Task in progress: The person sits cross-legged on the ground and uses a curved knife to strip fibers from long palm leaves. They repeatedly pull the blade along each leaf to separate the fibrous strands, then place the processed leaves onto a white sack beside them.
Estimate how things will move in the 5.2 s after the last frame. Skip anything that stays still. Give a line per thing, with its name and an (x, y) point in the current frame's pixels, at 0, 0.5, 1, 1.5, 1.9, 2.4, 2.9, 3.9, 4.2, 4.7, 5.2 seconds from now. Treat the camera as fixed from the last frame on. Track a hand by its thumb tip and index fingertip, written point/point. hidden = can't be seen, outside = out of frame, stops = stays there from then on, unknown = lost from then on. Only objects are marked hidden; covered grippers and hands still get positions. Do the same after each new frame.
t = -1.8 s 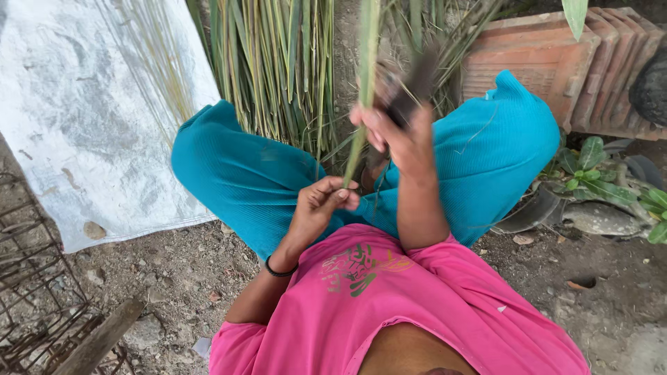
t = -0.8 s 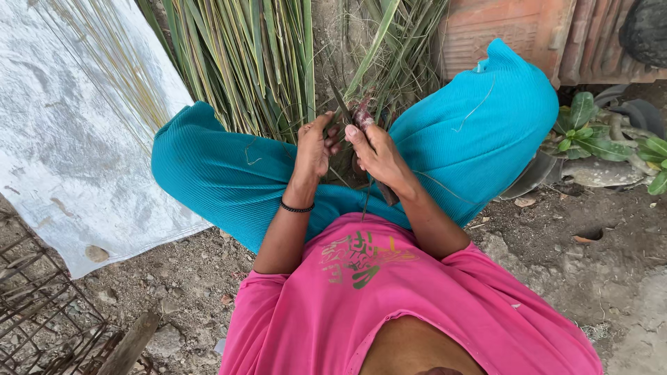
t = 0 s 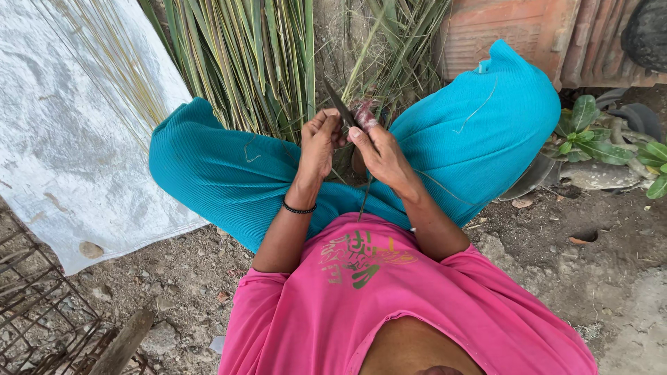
dark knife: (352, 127) (357, 136) (355, 138) (353, 138) (350, 137) (392, 87) (370, 85) (383, 1) outside (438, 3) (475, 13)
long palm leaf: (356, 71) (351, 75) (352, 77) (350, 81) (348, 82) (379, 86) (360, 88) (329, 100) (316, 94) (282, 79) (294, 57)
left hand: (335, 113)/(342, 117) (333, 109)/(342, 127) (336, 118)/(343, 139) (334, 127)/(341, 156) (331, 132)/(338, 161) (355, 168)/(356, 195) (340, 126)/(363, 132) (279, 210)/(289, 219) (235, 240)/(251, 248) (129, 285)/(144, 286) (187, 134)/(185, 109)
right hand: (355, 132)/(353, 135) (359, 141)/(350, 134) (359, 145)/(349, 131) (359, 145)/(349, 136) (354, 145)/(347, 136) (390, 80)/(382, 60) (365, 91)/(362, 98) (384, 3)/(376, 10) outside unknown

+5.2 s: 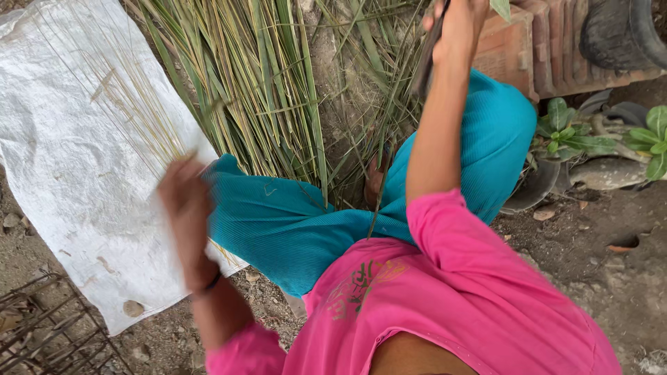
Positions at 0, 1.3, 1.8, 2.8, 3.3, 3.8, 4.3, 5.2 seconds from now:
dark knife: (429, 47) (348, 112) (345, 117) (340, 139) (349, 115) (362, 69) (371, 51) (388, 88)
long palm leaf: (281, 106) (333, 73) (338, 75) (334, 80) (324, 92) (312, 118) (288, 137) (268, 106)
left hand: (201, 178)/(198, 159) (323, 96)/(326, 97) (325, 121)/(329, 120) (322, 144)/(318, 145) (301, 187)/(298, 186) (254, 248)/(255, 244) (205, 298)/(206, 292) (59, 257)/(59, 261)
right hand: outside (346, 120)/(343, 124) (344, 124)/(339, 125) (339, 147)/(332, 144) (338, 105)/(338, 109) (359, 53)/(356, 62) (366, 26)/(364, 32) (389, 49)/(382, 30)

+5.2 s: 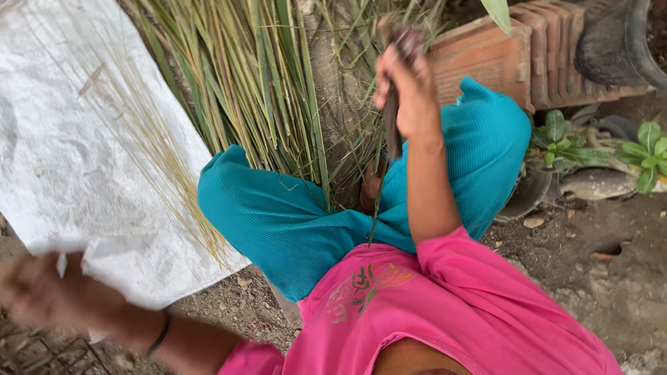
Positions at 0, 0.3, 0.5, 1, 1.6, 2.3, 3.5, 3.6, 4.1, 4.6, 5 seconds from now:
dark knife: (391, 94) (358, 133) (359, 135) (361, 126) (343, 142) (350, 134) (363, 144) (350, 139) (386, 117) (368, 126) (364, 129)
long palm leaf: (270, 107) (262, 93) (246, 69) (249, 75) (183, 115) (205, 203) (265, 170) (262, 187) (271, 201) (308, 212) (295, 201)
left hand: (47, 257)/(46, 261) (244, 89)/(236, 81) (270, 75)/(265, 68) (272, 86)/(270, 77) (298, 95)/(297, 91) (301, 105)/(302, 99) (316, 114)/(318, 106) (317, 117)/(323, 108) (325, 142)/(323, 141) (347, 128)/(348, 112) (333, 124)/(329, 112)
right hand: (393, 55)/(386, 36) (355, 120)/(341, 94) (363, 112)/(352, 116) (370, 110)/(345, 99) (342, 135)/(330, 124) (344, 120)/(345, 130) (357, 130)/(350, 121) (349, 139)/(346, 141) (395, 92)/(389, 99) (369, 111)/(361, 121) (361, 117)/(354, 128)

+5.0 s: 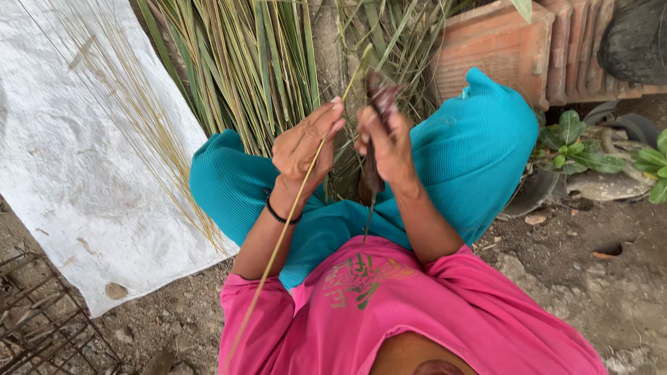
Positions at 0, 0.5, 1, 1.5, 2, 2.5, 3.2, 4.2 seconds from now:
dark knife: (371, 125) (365, 120) (358, 123) (344, 136) (365, 130) (357, 145) (360, 145) (351, 138)
long palm leaf: (297, 198) (277, 203) (222, 186) (229, 159) (205, 180) hidden hidden hidden
left hand: (341, 119)/(338, 107) (329, 122)/(328, 113) (263, 111)/(262, 101) (281, 101)/(283, 95) (234, 111)/(237, 106) (105, 197)/(97, 188) (212, 184)/(211, 179) (242, 77)/(238, 79)
right hand: (369, 113)/(360, 123) (365, 109)/(360, 124) (360, 104)/(358, 107) (342, 133)/(337, 143) (364, 100)/(359, 111) (349, 112)/(350, 120) (353, 116)/(354, 122) (347, 107)/(347, 113)

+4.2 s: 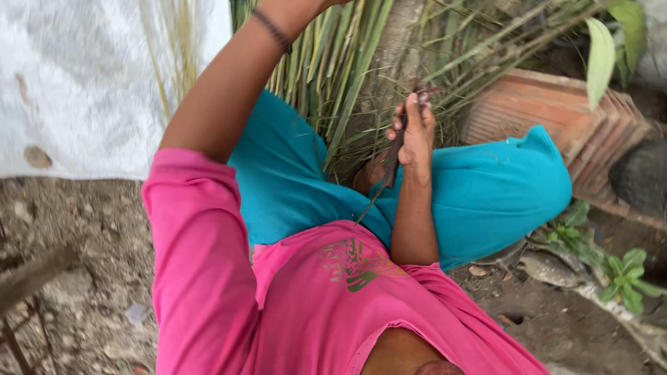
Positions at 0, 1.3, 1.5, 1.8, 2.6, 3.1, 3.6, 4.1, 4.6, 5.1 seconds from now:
dark knife: (399, 130) (406, 115) (413, 113) (422, 99) (417, 100) (427, 94) (453, 98) (419, 83) (465, 61) (490, 44)
long palm leaf: hidden outside outside (440, 9) (451, 40) (452, 56) (453, 94) (416, 90) (405, 106) (393, 99)
left hand: (323, 2)/(317, 2) outside/(381, 3) outside (417, 24)/(415, 46) (414, 60)/(405, 82) (403, 100)/(394, 123) (380, 158)/(381, 185) (395, 121)/(396, 135) (343, 161)/(344, 177) (278, 183)/(281, 201)
right hand: (414, 99)/(409, 105) (416, 89)/(405, 98) (424, 91)/(411, 102) (425, 95)/(410, 105) (421, 98)/(405, 102) (429, 95)/(415, 99) (452, 91)/(439, 92) (417, 90)/(411, 101) (475, 49)/(456, 57) (515, 16)/(498, 23)

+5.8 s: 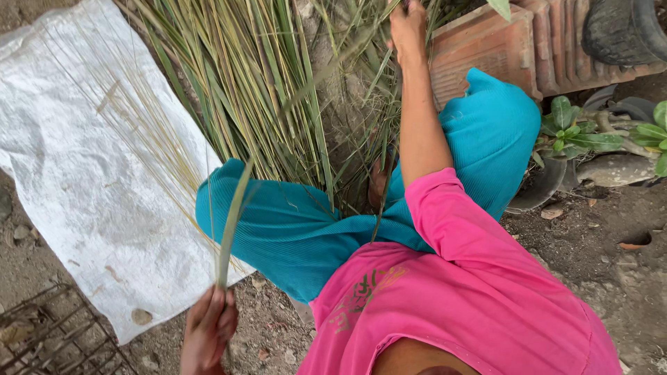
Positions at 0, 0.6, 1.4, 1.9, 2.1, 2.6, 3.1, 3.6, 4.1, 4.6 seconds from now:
dark knife: (402, 26) (439, 41) (358, 101) (347, 118) (345, 118) (345, 117) (365, 101) (331, 128) (356, 109) (335, 130)
long palm leaf: (238, 198) (348, 34) (325, 54) (326, 94) (328, 101) (332, 100) (344, 97) (319, 94) (332, 112) (314, 123)
left hand: (218, 293)/(230, 301) (342, 59)/(362, 61) (328, 72)/(328, 63) (322, 97)/(324, 94) (323, 100)/(326, 97) (329, 107)/(325, 104) (330, 137)/(333, 133) (315, 134)/(314, 130) (315, 179)/(314, 173) (303, 191)/(300, 186)
right hand: outside/(391, 6) (436, 31)/(432, 40) (354, 98)/(355, 109) (342, 118)/(336, 117) (342, 119)/(336, 121) (342, 119)/(337, 117) (360, 93)/(357, 105) (327, 133)/(319, 122) (350, 105)/(344, 109) (334, 133)/(335, 137)

